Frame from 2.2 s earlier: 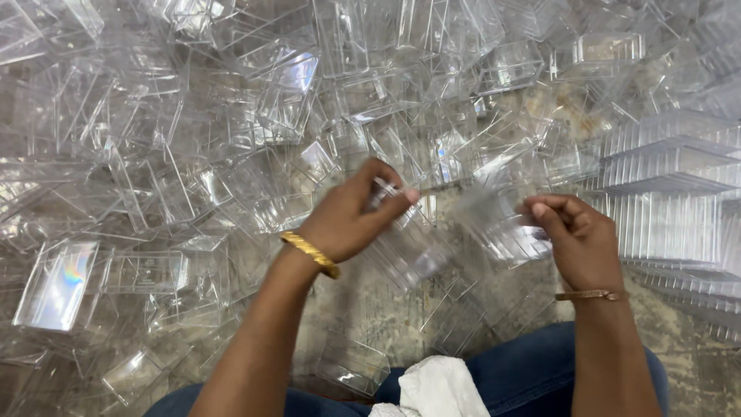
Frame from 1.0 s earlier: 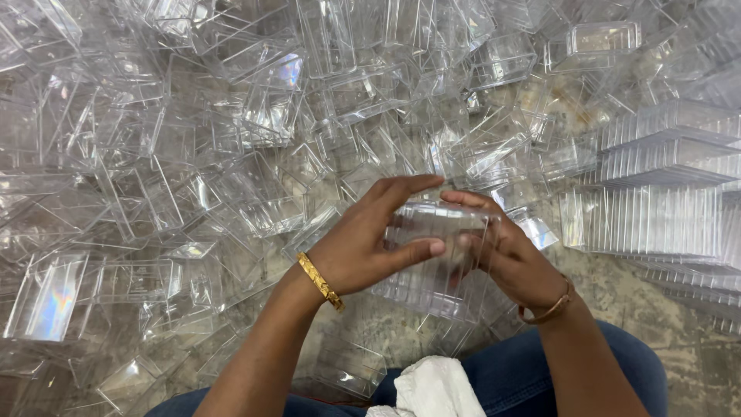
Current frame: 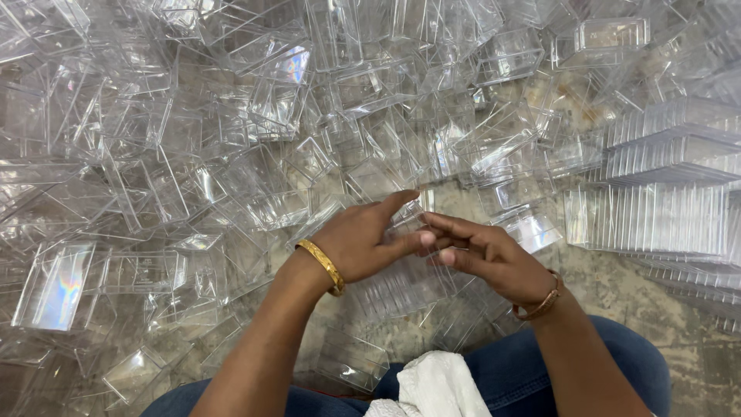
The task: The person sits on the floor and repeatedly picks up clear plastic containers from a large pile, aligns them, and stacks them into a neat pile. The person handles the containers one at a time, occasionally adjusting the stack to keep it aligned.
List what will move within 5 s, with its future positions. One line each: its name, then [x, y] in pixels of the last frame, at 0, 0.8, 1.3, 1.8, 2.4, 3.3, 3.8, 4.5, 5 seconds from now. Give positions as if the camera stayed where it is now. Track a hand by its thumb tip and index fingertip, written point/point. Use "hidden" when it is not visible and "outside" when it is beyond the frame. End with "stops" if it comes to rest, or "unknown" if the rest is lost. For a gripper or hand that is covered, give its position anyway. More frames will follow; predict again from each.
stack of nested clear plastic containers: [399, 269] [388, 244] [387, 243] [381, 259] [390, 249] [384, 252] [427, 197] [486, 155] [505, 151]
clear plastic container: [504, 160] [491, 165] [500, 138] [446, 209] hidden hidden hidden hidden hidden
clear plastic container: hidden hidden hidden hidden [505, 153] [417, 217] hidden hidden hidden
clear plastic container: hidden hidden hidden hidden hidden hidden hidden [355, 164] [373, 156]
left hand: [434, 241]/[414, 192] [388, 168]/[383, 167] [393, 177]/[380, 166] [403, 196]/[397, 185] [399, 184]/[380, 174] [397, 182]/[403, 156] [340, 130]/[326, 105] [349, 156]/[323, 133] [376, 161]/[349, 128]
right hand: [446, 252]/[428, 213] [473, 184]/[508, 150] [525, 157]/[527, 161] [489, 201]/[490, 204] [518, 169]/[511, 179] [457, 217]/[437, 220] [438, 229]/[497, 141] [496, 188]/[567, 128] [505, 173]/[585, 137]

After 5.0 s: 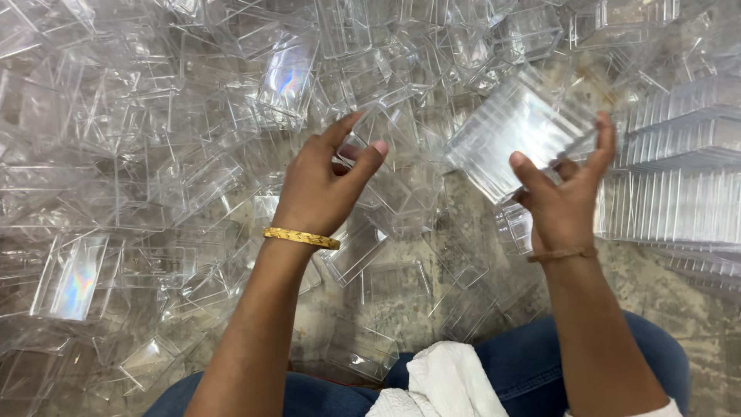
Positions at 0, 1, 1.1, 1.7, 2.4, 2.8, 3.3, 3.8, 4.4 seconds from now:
stack of nested clear plastic containers: [519, 137] [500, 193] [500, 193] [500, 193] [500, 193] [500, 193] [500, 193] [500, 193] [455, 234]
short stack of clear plastic containers: [360, 349] [360, 349] [360, 349] [347, 342] [344, 340] [337, 350] [350, 346] [340, 353] [340, 353]
clear plastic container: hidden hidden hidden [356, 173] [369, 166] [368, 163] [367, 162] [354, 121] hidden
left hand: [385, 150]/[357, 116] [397, 257]/[412, 194] [388, 237]/[409, 178] [367, 158]/[351, 122] [366, 139]/[350, 105] [364, 137]/[348, 104] [365, 139]/[350, 107] [369, 120]/[350, 68] [440, 197]/[430, 145]
right hand: [518, 160]/[605, 121] [476, 300]/[449, 263] [455, 326]/[430, 286] [369, 335]/[359, 301] [359, 336]/[351, 295] [370, 313]/[366, 274] [369, 354]/[360, 317] [441, 237]/[445, 194] [465, 262]/[458, 238]

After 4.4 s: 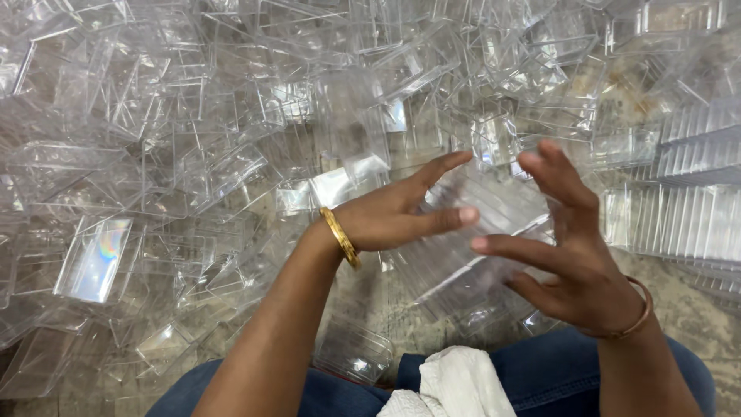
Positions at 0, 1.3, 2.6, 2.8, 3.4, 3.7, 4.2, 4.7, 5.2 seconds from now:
stack of nested clear plastic containers: [477, 237] [391, 91] [450, 178] [454, 181] [431, 178] [432, 194] [428, 241] [426, 227] [464, 208]
left hand: [465, 199]/[454, 146] [362, 86]/[305, 23] [431, 138]/[433, 78] [436, 140]/[438, 106] [423, 151]/[410, 120] [437, 168]/[412, 126] [430, 221]/[402, 181] [424, 200]/[399, 182] [474, 234]/[447, 180]
right hand: [485, 267]/[482, 242] [387, 353]/[372, 301] [516, 213]/[557, 133] [482, 211]/[508, 161] [483, 208]/[476, 197] [481, 225]/[478, 211] [472, 266]/[468, 256] [473, 253]/[469, 249] [482, 242]/[489, 216]

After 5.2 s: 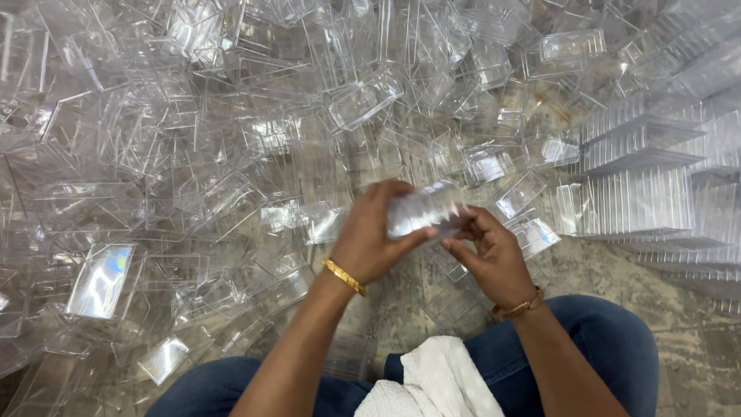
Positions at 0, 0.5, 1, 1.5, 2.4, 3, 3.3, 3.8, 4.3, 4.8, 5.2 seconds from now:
stack of nested clear plastic containers: [426, 212] [408, 212] [404, 235] [400, 233] [401, 243] [399, 244] [396, 248] [381, 223] [398, 249] [421, 270] [376, 250]
clear plastic container: hidden hidden hidden hidden [487, 165] [487, 165] [487, 165] [500, 165] [456, 210] [455, 234] hidden
left hand: [433, 230]/[409, 189] [400, 210]/[376, 182] [399, 208]/[383, 190] [393, 209]/[372, 218] [403, 208]/[385, 201] [409, 208]/[402, 179] [415, 218]/[413, 175] [381, 184]/[371, 159] [412, 216]/[408, 179] [426, 225]/[430, 188] [391, 203]/[392, 188]
right hand: [449, 242]/[451, 219] [454, 253]/[445, 219] [440, 250]/[434, 211] [449, 241]/[455, 197] [438, 256]/[437, 216] [450, 253]/[445, 213] [451, 254]/[442, 221] [507, 167]/[508, 155] [481, 199]/[469, 189] [452, 217]/[437, 209] [453, 225]/[456, 218]

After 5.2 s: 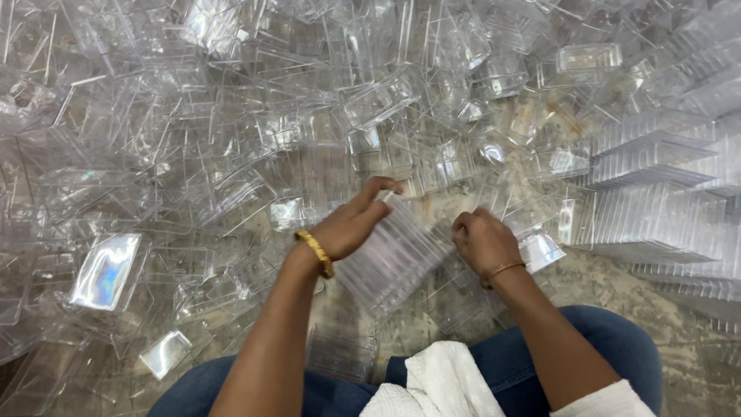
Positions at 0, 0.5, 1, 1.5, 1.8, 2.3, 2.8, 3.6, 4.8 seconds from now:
stack of nested clear plastic containers: [388, 255] [406, 279] [390, 250] [387, 257] [409, 260] outside [727, 333] [711, 348] [711, 348]
clear plastic container: [461, 220] [430, 246] hidden hidden hidden hidden hidden hidden hidden
clear plastic container: hidden [490, 204] [488, 209] [437, 207] [445, 226] hidden hidden hidden hidden
clear plastic container: hidden hidden hidden hidden hidden hidden [428, 260] [346, 118] [410, 208]
left hand: [400, 206]/[400, 191] [429, 229]/[431, 201] [394, 189]/[389, 179] [401, 195]/[404, 173] [408, 190]/[418, 176] [459, 248]/[454, 242] [442, 292]/[439, 280] [365, 134]/[328, 86] [421, 176]/[414, 140]
right hand: [457, 230]/[460, 222] [437, 232]/[428, 230] [462, 226]/[482, 188] [485, 236]/[475, 208] [483, 253]/[481, 216] outside [665, 319]/[667, 332] [380, 293]/[366, 251] [508, 196]/[484, 178]

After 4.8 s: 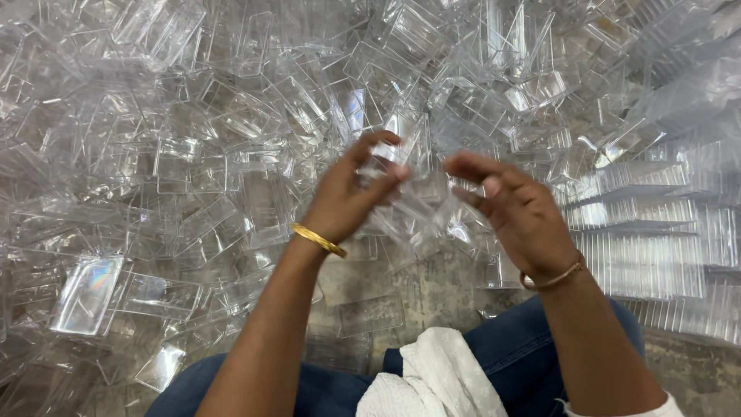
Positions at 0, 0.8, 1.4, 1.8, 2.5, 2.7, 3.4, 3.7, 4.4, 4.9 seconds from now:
short stack of clear plastic containers: [340, 351] [344, 337] [342, 334] [345, 342] [345, 334] stops
clear plastic container: [396, 203] [353, 152] [366, 153] [373, 155] [366, 156] [353, 150] [325, 173] [301, 193] [377, 232] [370, 227]
clear plastic container: hidden hidden hidden hidden hidden hidden [485, 234] [463, 222] [400, 228] hidden
left hand: [405, 170]/[396, 138] [339, 115]/[335, 99] [351, 123]/[345, 107] [359, 126]/[352, 107] [354, 127]/[346, 112] [342, 129]/[330, 112] [300, 155]/[283, 121] [271, 161]/[251, 137] [367, 210]/[364, 191] [358, 200]/[349, 175]
right hand: [487, 187]/[464, 171] [387, 322]/[383, 311] [367, 325]/[363, 312] [388, 306]/[381, 295] [371, 321]/[357, 315] [366, 316]/[357, 305] [485, 264]/[501, 230] [468, 237]/[472, 205] [411, 251]/[403, 217] [405, 227]/[398, 206]

